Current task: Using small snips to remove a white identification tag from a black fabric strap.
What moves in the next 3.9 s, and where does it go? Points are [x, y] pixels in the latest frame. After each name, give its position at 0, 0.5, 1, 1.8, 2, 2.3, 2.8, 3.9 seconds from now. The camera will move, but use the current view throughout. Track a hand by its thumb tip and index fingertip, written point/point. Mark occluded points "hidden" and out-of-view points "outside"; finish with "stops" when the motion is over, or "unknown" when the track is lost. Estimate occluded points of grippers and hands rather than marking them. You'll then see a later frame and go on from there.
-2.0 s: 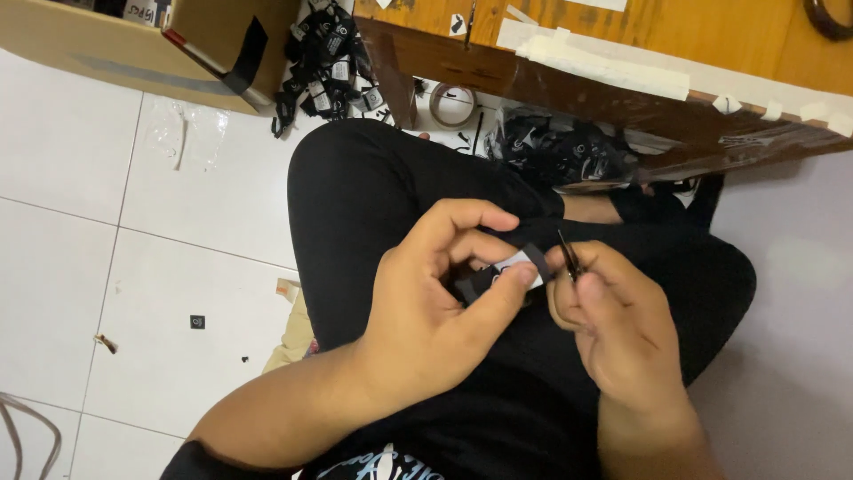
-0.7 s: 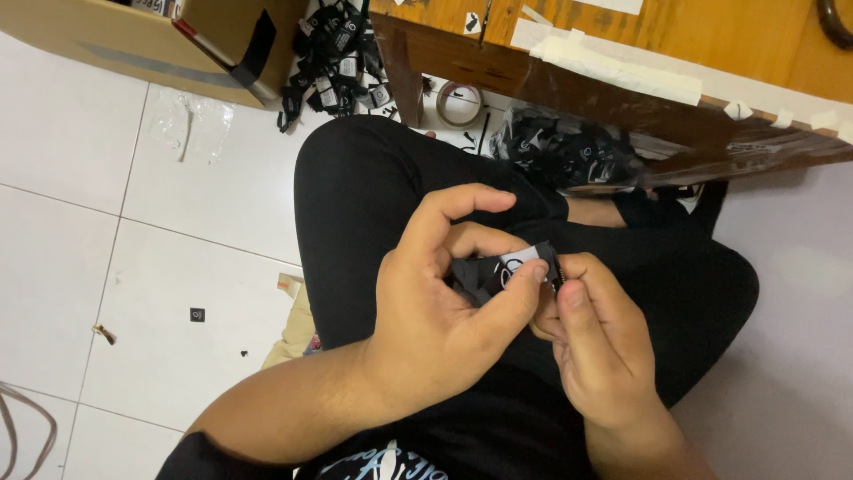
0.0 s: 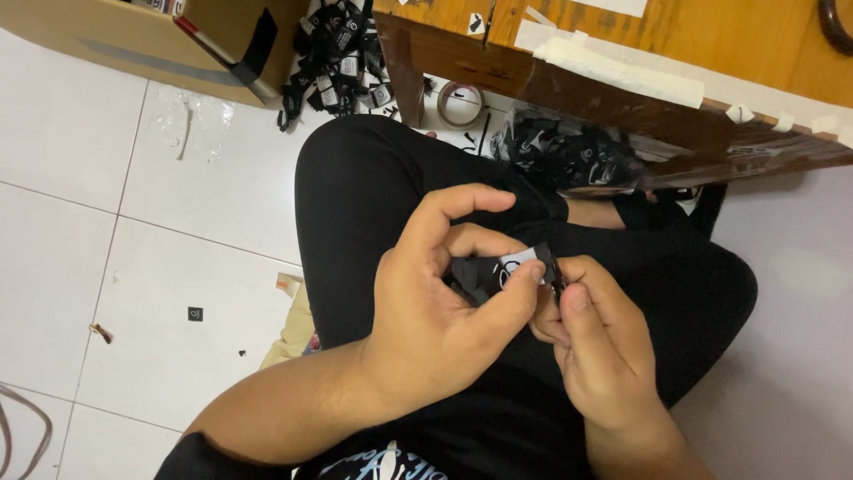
small black thread snips: [558, 284] [559, 282] [559, 284] [556, 282] [556, 281] [554, 281] [555, 279] [597, 255]
left hand: [532, 276]/[500, 199] [535, 279]/[507, 202] [533, 276]/[505, 200] [532, 272]/[503, 199] [532, 272]/[503, 199] [529, 273]/[504, 202] [530, 276]/[505, 204] [534, 301]/[547, 282]
right hand: [571, 291]/[526, 286] [566, 288]/[524, 284] [568, 290]/[528, 293] [563, 286]/[523, 285] [563, 287]/[524, 287] [563, 286]/[523, 285] [563, 286]/[524, 286] [559, 271]/[545, 260]

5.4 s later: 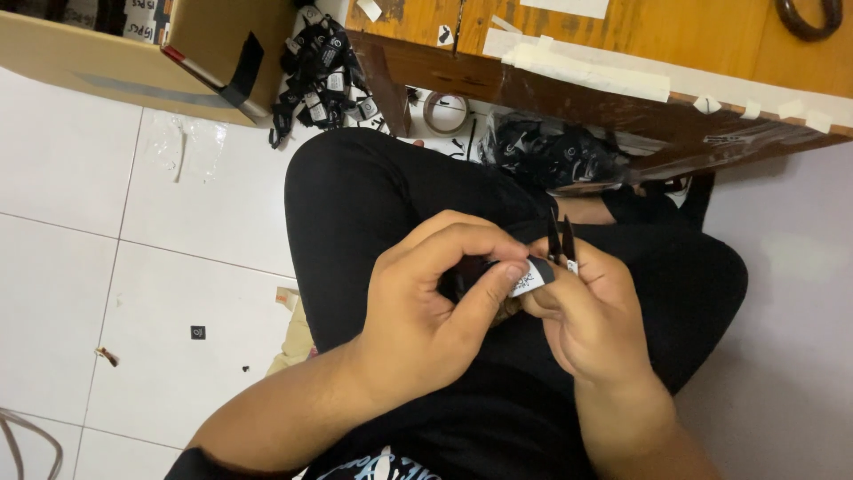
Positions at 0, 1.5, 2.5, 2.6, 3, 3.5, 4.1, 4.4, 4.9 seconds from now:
black fabric strap with white tag: [505, 276] [496, 269] [483, 264] [482, 264] [480, 263] stops
small black thread snips: [562, 248] [607, 264] [544, 281] [543, 281] [539, 280] stops
left hand: [517, 271]/[520, 255] [512, 281]/[512, 269] [508, 270]/[507, 270] [508, 271]/[507, 270] [506, 268]/[509, 268] [505, 268]/[508, 268] [498, 265]/[501, 265] stops
right hand: [536, 270]/[521, 264] [550, 278]/[550, 265] [561, 287]/[511, 300] [559, 289]/[514, 301] [552, 286]/[509, 302] stops

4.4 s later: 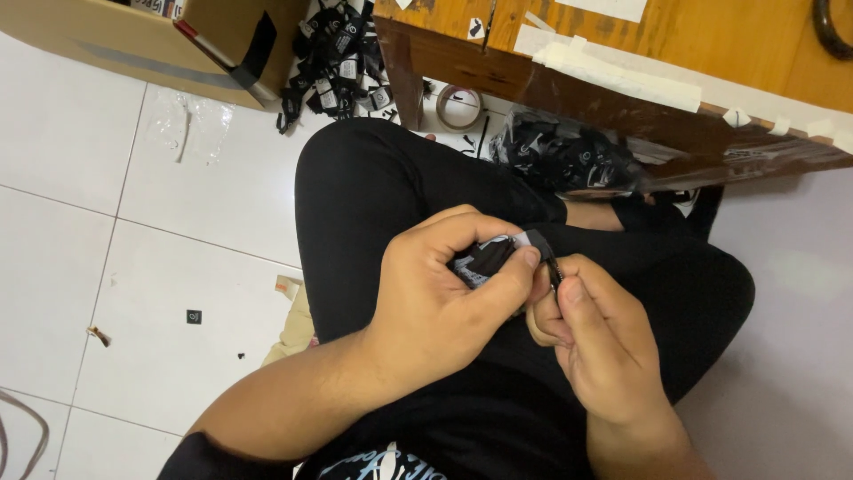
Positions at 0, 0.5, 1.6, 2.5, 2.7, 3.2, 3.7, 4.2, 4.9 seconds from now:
right hand: [567, 283]/[528, 298] [567, 279]/[531, 301] [571, 281]/[529, 300] [566, 279]/[532, 306] [564, 280]/[534, 308] [566, 283]/[531, 307] [563, 281]/[537, 313] [565, 279]/[534, 309] [564, 281]/[542, 310]

